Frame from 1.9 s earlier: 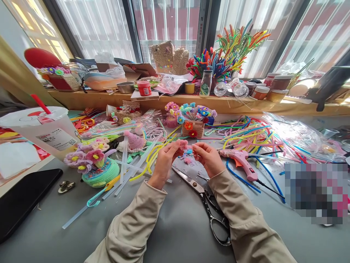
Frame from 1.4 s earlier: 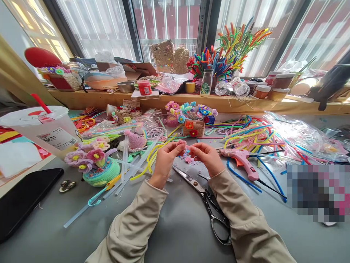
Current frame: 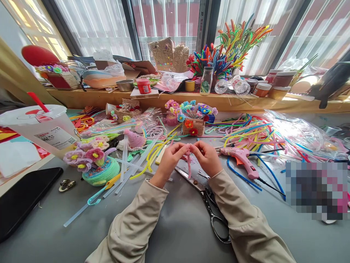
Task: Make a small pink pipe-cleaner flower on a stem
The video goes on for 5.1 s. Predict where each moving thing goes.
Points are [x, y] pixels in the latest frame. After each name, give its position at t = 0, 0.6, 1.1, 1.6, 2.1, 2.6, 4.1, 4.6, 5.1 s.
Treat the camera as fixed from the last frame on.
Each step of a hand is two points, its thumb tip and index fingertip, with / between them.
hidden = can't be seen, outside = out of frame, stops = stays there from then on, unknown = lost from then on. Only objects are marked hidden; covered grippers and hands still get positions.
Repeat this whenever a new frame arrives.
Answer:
left hand: [189, 147]/[191, 150] [191, 152]/[193, 153] [181, 143]/[184, 141] [184, 145]/[186, 144] [185, 145]/[186, 146] [188, 149]/[189, 149] [189, 149]/[189, 150] [187, 149]/[189, 146] [187, 149]/[189, 147]
right hand: [191, 146]/[194, 153] [193, 146]/[195, 154] [189, 150]/[189, 156] [188, 152]/[192, 156] [192, 147]/[194, 155] [189, 150]/[192, 155] [192, 148]/[193, 147] [193, 147]/[194, 145] [193, 150]/[189, 149]

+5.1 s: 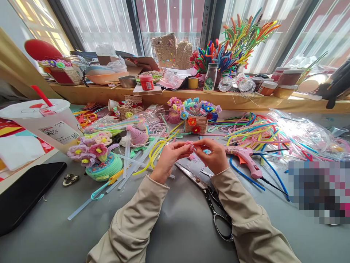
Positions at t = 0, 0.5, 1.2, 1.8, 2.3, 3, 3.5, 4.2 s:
right hand: [196, 148]/[192, 146] [196, 147]/[192, 147] [195, 147]/[192, 148] [195, 145]/[196, 148] [196, 146]/[194, 149] [195, 144]/[194, 148] [194, 147]/[194, 153] [195, 154]/[193, 159]

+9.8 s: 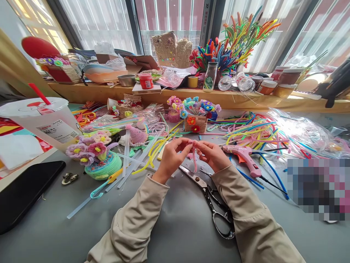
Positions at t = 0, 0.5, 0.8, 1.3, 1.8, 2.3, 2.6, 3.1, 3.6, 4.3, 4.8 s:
pink pipe-cleaner flower: [194, 150] [194, 150] [194, 150] [193, 150] [191, 146] [184, 143] [183, 143] [185, 144] [190, 147] [192, 146] [192, 144]
left hand: [193, 147]/[194, 144] [193, 147]/[194, 144] [194, 146]/[194, 144] [193, 146]/[194, 143] [189, 143]/[189, 142] [186, 141]/[186, 138] [185, 141]/[186, 141] [187, 142]/[188, 142] [196, 152]/[195, 149] [193, 150]/[192, 152] [189, 142]/[191, 143]
right hand: [196, 144]/[194, 147] [196, 145]/[192, 146] [196, 144]/[193, 144] [196, 144]/[189, 145] [195, 141]/[191, 145] [189, 148]/[192, 154] [188, 149]/[191, 152] [192, 146]/[192, 156] [193, 145]/[195, 151] [194, 144]/[196, 154] [196, 141]/[194, 151]

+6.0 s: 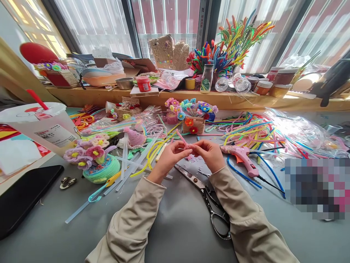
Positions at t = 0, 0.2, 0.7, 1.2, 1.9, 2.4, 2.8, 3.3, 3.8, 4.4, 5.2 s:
small thin metal scissors: [204, 174] [204, 174] [210, 175] [208, 172] [195, 158] [195, 158] [197, 157] [194, 160] stops
left hand: [192, 151]/[191, 148] [191, 152]/[189, 149] [188, 148]/[187, 147] [185, 145]/[186, 144] [188, 147]/[187, 144] [190, 147]/[190, 146] [185, 144]/[186, 142] [187, 146]/[184, 141] [186, 146]/[184, 144] stops
right hand: [191, 146]/[191, 148] [192, 146]/[190, 149] [223, 186]/[220, 178] [216, 179]/[217, 177] [189, 168]/[200, 171] [188, 167]/[201, 171] [190, 166]/[201, 170] [187, 169]/[199, 171] [189, 169]/[200, 169] stops

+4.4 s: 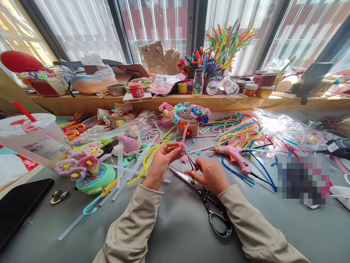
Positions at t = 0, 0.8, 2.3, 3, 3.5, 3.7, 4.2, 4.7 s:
pink pipe-cleaner flower: [183, 145] [184, 145] [184, 147] [185, 149] [191, 155] [184, 149] [183, 147] [182, 146]
small thin metal scissors: [191, 162] [192, 162] [192, 162] [203, 151] [210, 148] [202, 151] [191, 163] [191, 162]
left hand: [181, 150]/[181, 146] [182, 150]/[182, 146] [183, 151]/[182, 147] [183, 151]/[183, 145] [189, 156]/[188, 153] [182, 150]/[182, 147] [180, 148]/[177, 144] [180, 148]/[177, 144]
right hand: [186, 171]/[196, 170] [187, 171]/[198, 170] [186, 172]/[198, 173] [194, 160]/[199, 165] [200, 154]/[199, 158] [194, 159]/[198, 167] [185, 173]/[195, 174] [185, 172]/[196, 174]

